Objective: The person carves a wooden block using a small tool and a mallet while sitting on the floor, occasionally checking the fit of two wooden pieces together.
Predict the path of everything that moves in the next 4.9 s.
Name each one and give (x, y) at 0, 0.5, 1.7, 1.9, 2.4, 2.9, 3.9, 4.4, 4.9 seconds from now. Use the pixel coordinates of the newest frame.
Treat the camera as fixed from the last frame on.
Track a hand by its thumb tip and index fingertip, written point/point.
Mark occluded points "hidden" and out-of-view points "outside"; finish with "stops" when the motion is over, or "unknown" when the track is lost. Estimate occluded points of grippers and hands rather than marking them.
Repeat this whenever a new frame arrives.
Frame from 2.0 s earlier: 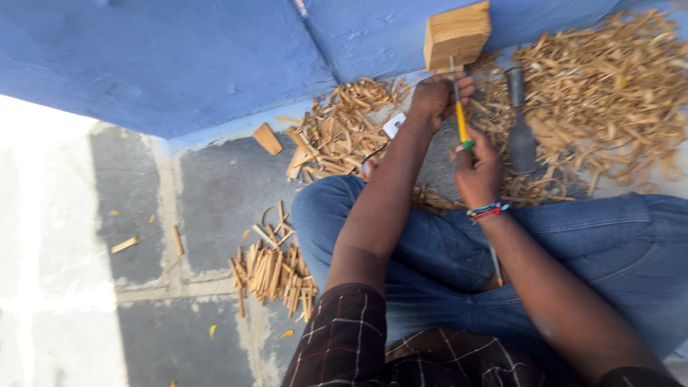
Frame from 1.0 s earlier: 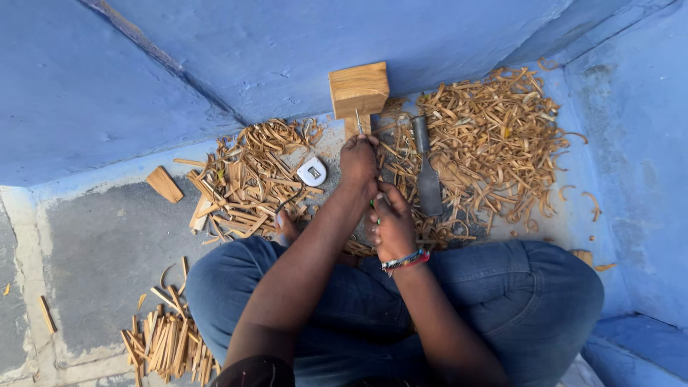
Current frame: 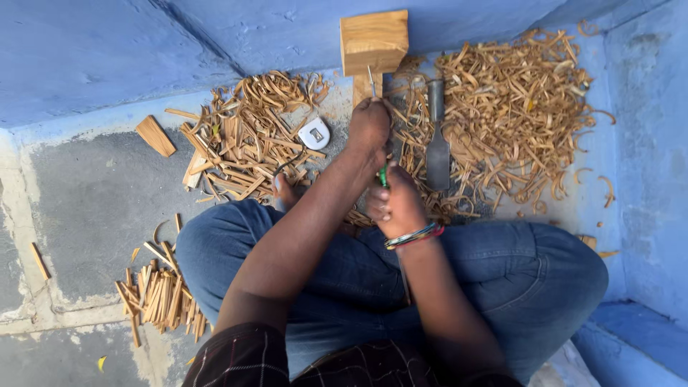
left hand: (374, 100)/(386, 107) (376, 103)/(387, 110) (368, 106)/(382, 117) (370, 102)/(385, 118) (373, 105)/(384, 115) (375, 118)/(395, 123) (371, 121)/(387, 130) (373, 133)/(393, 139) (376, 126)/(387, 136)
right hand: (386, 167)/(378, 174) (388, 173)/(390, 168) (388, 181)/(393, 169) (390, 162)/(389, 155) (398, 159)/(392, 161) (391, 186)/(395, 179) (383, 178)/(389, 171) (385, 163)/(379, 159) (386, 153)/(379, 158)

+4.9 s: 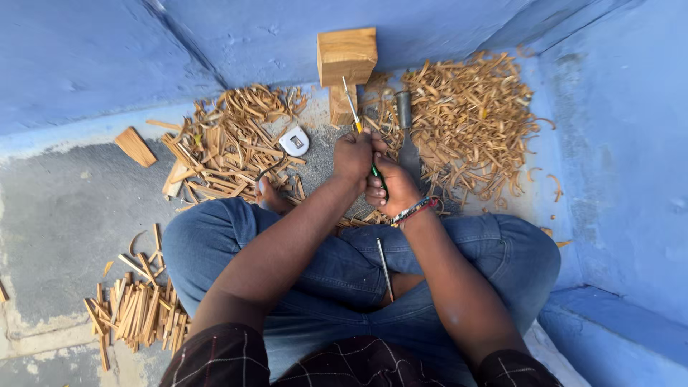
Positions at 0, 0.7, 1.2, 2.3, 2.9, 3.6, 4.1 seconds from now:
yellow and green screwdriver: (365, 145) (366, 140) (366, 141) (359, 145) (358, 146) (369, 139) (369, 126)
left hand: (368, 128)/(377, 137) (365, 136)/(375, 135) (367, 124)/(372, 133) (353, 100)/(357, 110) (363, 115)/(369, 121) (375, 129)/(381, 140) (371, 128)/(387, 137)
right hand: (378, 152)/(372, 156) (375, 153)/(369, 149) (377, 146)/(365, 156) (371, 157)/(361, 174) (375, 163)/(366, 172) (383, 163)/(393, 140) (373, 137)/(374, 120)

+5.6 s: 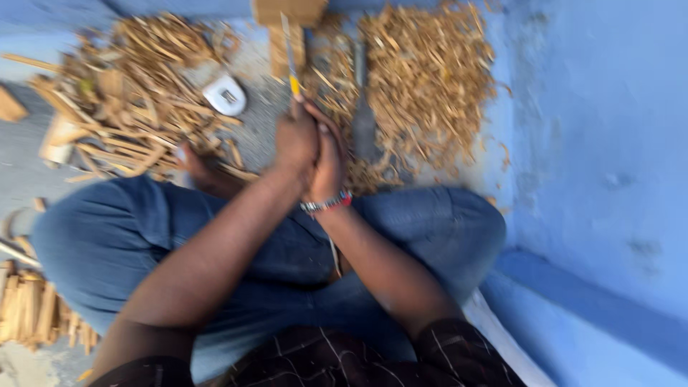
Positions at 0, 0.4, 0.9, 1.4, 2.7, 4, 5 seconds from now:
yellow and green screwdriver: (297, 95) (297, 118) (283, 175) stops
square wooden block with screw: (290, 10) (290, 10) (290, 10) (281, 21) (389, 111) (381, 137) (379, 129)
smaller rounded wooden block: (286, 51) (286, 51) (286, 51) (267, 58) (319, 118) (323, 131) (325, 132)
left hand: (295, 94)/(302, 116) (296, 114)/(292, 115) (288, 95)/(256, 69) (287, 69)/(252, 39) (322, 161)/(301, 91) (336, 187)/(313, 98) (334, 184)/(318, 101)
right hand: (324, 122)/(306, 103) (328, 116)/(332, 104) (340, 97)/(358, 85) (254, 18)/outside (411, 134)/(424, 108) (408, 153)/(387, 114) (408, 138)/(391, 108)

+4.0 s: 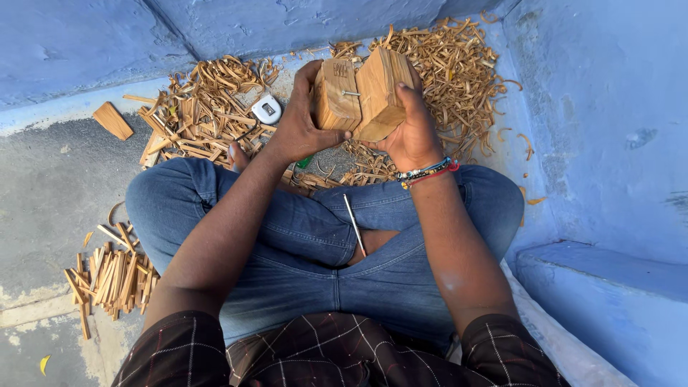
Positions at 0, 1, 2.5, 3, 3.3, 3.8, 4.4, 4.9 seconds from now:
yellow and green screwdriver: (306, 160) (306, 160) (306, 160) (306, 160) (306, 160) (306, 160) (306, 160) (320, 124)
square wooden block with screw: (385, 92) (385, 91) (341, 29) (312, 18) (321, 20) (303, 12) (301, 22) (301, 22)
smaller rounded wooden block: (337, 95) (338, 97) (295, 53) (284, 42) (283, 39) (304, 55) (308, 62) (307, 63)
left hand: (349, 137)/(323, 61) (348, 137)/(328, 64) (292, 73)/(265, 39) (292, 60)/(268, 25) (303, 60)/(270, 26) (304, 54)/(269, 28) (299, 71)/(256, 29) (320, 98)/(300, 90)
right hand: (403, 87)/(387, 70) (405, 82)/(392, 69) (376, 3)/(353, 4) outside outside outside/(332, 19) (321, 81)/(327, 81) (319, 136)/(324, 129)

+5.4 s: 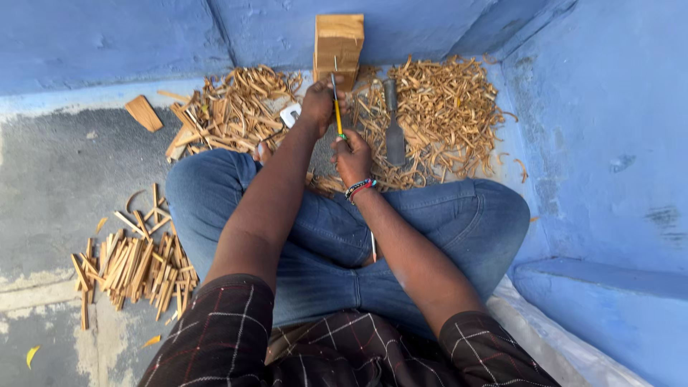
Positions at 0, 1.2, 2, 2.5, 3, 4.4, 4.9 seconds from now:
yellow and green screwdriver: (339, 120) (347, 122) (348, 103) (350, 110) (351, 103) (346, 112) (350, 111)
left hand: (331, 84)/(342, 80) (341, 88)/(356, 95) (346, 88)/(356, 100) (345, 84)/(352, 100) (345, 84)/(357, 98) (350, 81)/(348, 89) (337, 77)/(349, 89)
right hand: (338, 138)/(338, 129) (345, 135)/(348, 121) (350, 128)/(346, 117) (352, 132)/(351, 137) (353, 132)/(342, 142) (351, 120)/(347, 133) (356, 121)/(352, 131)

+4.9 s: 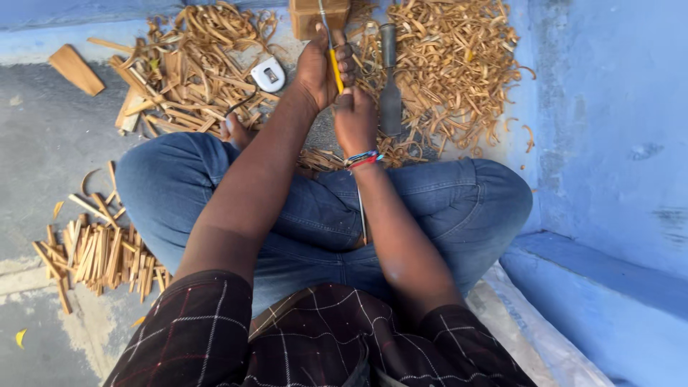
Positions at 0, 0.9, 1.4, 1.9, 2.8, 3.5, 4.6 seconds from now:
yellow and green screwdriver: (338, 75) (335, 82) (327, 79) (330, 93) (322, 99) hidden hidden
square wooden block with screw: (319, 4) (319, 4) (319, 4) (319, 4) (310, 9) (426, 83) (400, 85)
smaller rounded wooden block: (317, 23) (317, 23) (317, 23) (317, 23) (302, 46) (355, 84) (349, 99)
left hand: (321, 26)/(336, 42) (331, 24)/(332, 38) (325, 26)/(328, 47) (290, 37)/(279, 40) (317, 17)/outside (356, 135)/(345, 40) (359, 128)/(347, 49)
right hand: (346, 85)/(342, 95) (343, 95)/(331, 102) (337, 96)/(334, 117) (334, 106)/(323, 124) (303, 24)/outside (443, 97)/(450, 67) (415, 89)/(428, 51)

